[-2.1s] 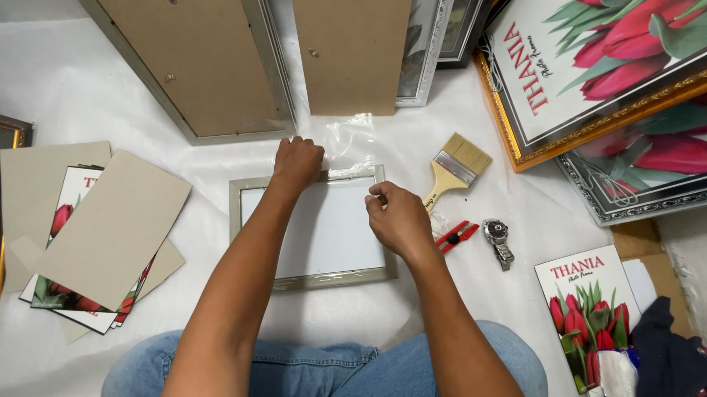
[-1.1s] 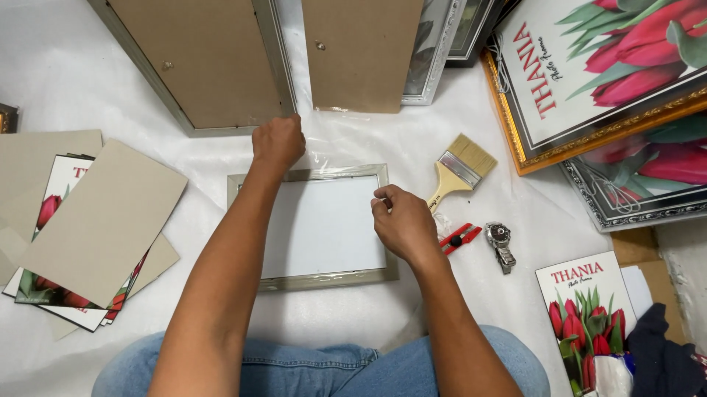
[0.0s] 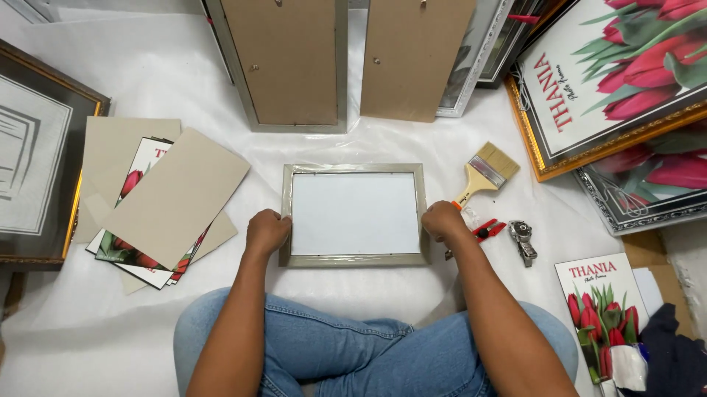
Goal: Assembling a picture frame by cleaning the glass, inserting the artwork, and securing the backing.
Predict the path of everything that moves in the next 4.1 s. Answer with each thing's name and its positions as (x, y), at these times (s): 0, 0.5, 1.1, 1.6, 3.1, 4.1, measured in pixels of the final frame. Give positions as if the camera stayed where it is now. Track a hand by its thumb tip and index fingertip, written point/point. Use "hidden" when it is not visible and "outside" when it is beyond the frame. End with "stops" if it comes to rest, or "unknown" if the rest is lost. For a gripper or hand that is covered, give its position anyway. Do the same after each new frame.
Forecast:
white paper sheet: (355, 214) (355, 214) (362, 219) (362, 219) (374, 217) (361, 162)
left hand: (289, 221)/(279, 223) (295, 234)/(285, 224) (316, 246)/(301, 203) (317, 244)/(305, 205) (364, 276)/(352, 221) (310, 202)/(321, 180)
right hand: (429, 223)/(426, 222) (421, 228)/(433, 206) (405, 247)/(419, 201) (403, 246)/(416, 201) (398, 236)/(415, 201) (402, 178)/(385, 194)

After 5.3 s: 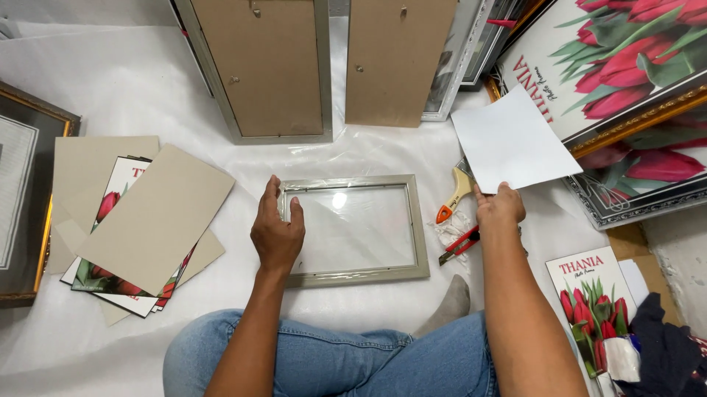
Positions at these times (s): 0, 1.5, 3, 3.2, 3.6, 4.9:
white paper sheet: (513, 141) (495, 134) stops
wide paintbrush with orange-tipped handle: (461, 184) (461, 168) (326, 234) (336, 231) (397, 197) (400, 231)
left hand: (292, 202)/(273, 178) (269, 197)/(240, 185) (287, 234)/(272, 226) (287, 234)/(271, 226) (288, 234)/(274, 229) (289, 234)/(276, 231)
right hand: (509, 186)/(514, 192) (477, 149)/(484, 168) (347, 235)/(346, 228) (358, 226)/(356, 223) (415, 193)/(413, 195) (412, 223)/(420, 229)

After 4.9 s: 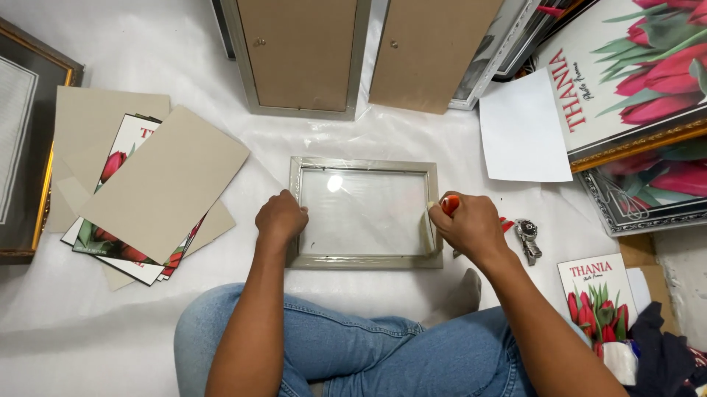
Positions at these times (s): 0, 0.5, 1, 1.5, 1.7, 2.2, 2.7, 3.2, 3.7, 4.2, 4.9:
wide paintbrush with orange-tipped handle: (435, 221) (323, 224) (362, 211) (326, 188) (371, 189) (388, 207) (404, 222) (473, 210) (375, 217) (460, 184) (477, 186)
right hand: (439, 212)/(444, 219) (326, 230)/(329, 233) (386, 198)/(383, 202) (346, 183)/(343, 180) (388, 179)/(388, 176) (407, 202)/(402, 198) (398, 221)/(389, 219) (466, 205)/(457, 205) (372, 215)/(367, 212) (457, 178)/(451, 182) (469, 181)/(465, 179)

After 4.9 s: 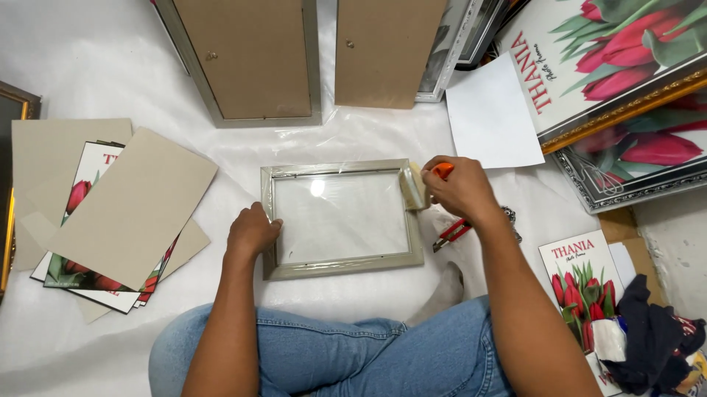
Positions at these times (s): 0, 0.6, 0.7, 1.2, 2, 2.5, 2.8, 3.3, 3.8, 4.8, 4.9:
wide paintbrush with orange-tipped handle: (419, 184) (435, 150) (437, 150) (439, 157) stops
crumpled white tissue: (444, 221) (444, 221) (444, 221) (439, 204) (366, 231) (341, 227) (332, 215) (341, 224) hidden hidden hidden
left hand: (277, 224)/(258, 215) (281, 225)/(260, 217) (281, 224)/(260, 217) (280, 224)/(260, 217) (277, 219)/(257, 212) (340, 218)/(329, 187) (339, 215)/(341, 207) (327, 216)/(328, 220) (280, 233)/(263, 219) (274, 237)/(258, 225) (271, 237)/(258, 226)
right hand: (428, 177)/(426, 175) (451, 199)/(435, 180) (453, 199)/(438, 183) (444, 197)/(443, 192) (391, 215)/(391, 194) (364, 217)/(360, 210) (355, 207)/(356, 197) (358, 219)/(353, 212) (292, 254)/(292, 255) (314, 257)/(305, 241) (325, 252)/(321, 239)

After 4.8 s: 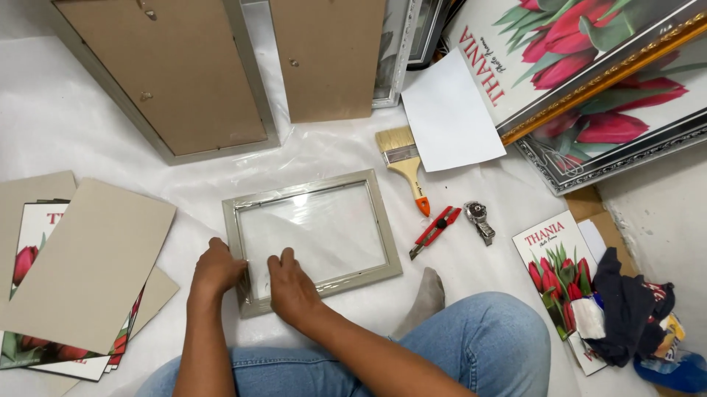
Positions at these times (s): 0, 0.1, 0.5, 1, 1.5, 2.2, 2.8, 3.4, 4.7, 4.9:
crumpled white tissue: hidden hidden hidden hidden hidden (357, 197) (343, 218) (327, 241) hidden hidden
right hand: (286, 281)/(274, 265) (297, 273)/(291, 260) (295, 272)/(288, 273) (370, 241)/(367, 240) (251, 265)/(247, 262) (364, 199)/(364, 195) (247, 228)/(245, 228) (334, 242)/(334, 239) (261, 292)/(259, 281) (273, 282)/(275, 274)

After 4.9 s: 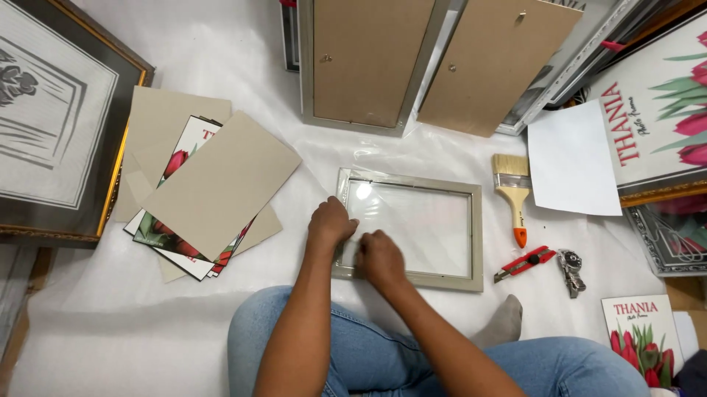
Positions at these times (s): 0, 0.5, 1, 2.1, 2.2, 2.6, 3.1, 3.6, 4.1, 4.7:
crumpled white tissue: hidden hidden (413, 250) hidden hidden hidden hidden hidden (438, 207) hidden
right hand: (362, 255)/(365, 248) (406, 250)/(406, 251) (423, 264)/(425, 265) (466, 268)/(467, 269) (452, 262)/(456, 260) (354, 248)/(355, 246) (451, 232)/(450, 231) (374, 224)/(370, 217) (436, 214)/(435, 210) (413, 207)/(414, 209)

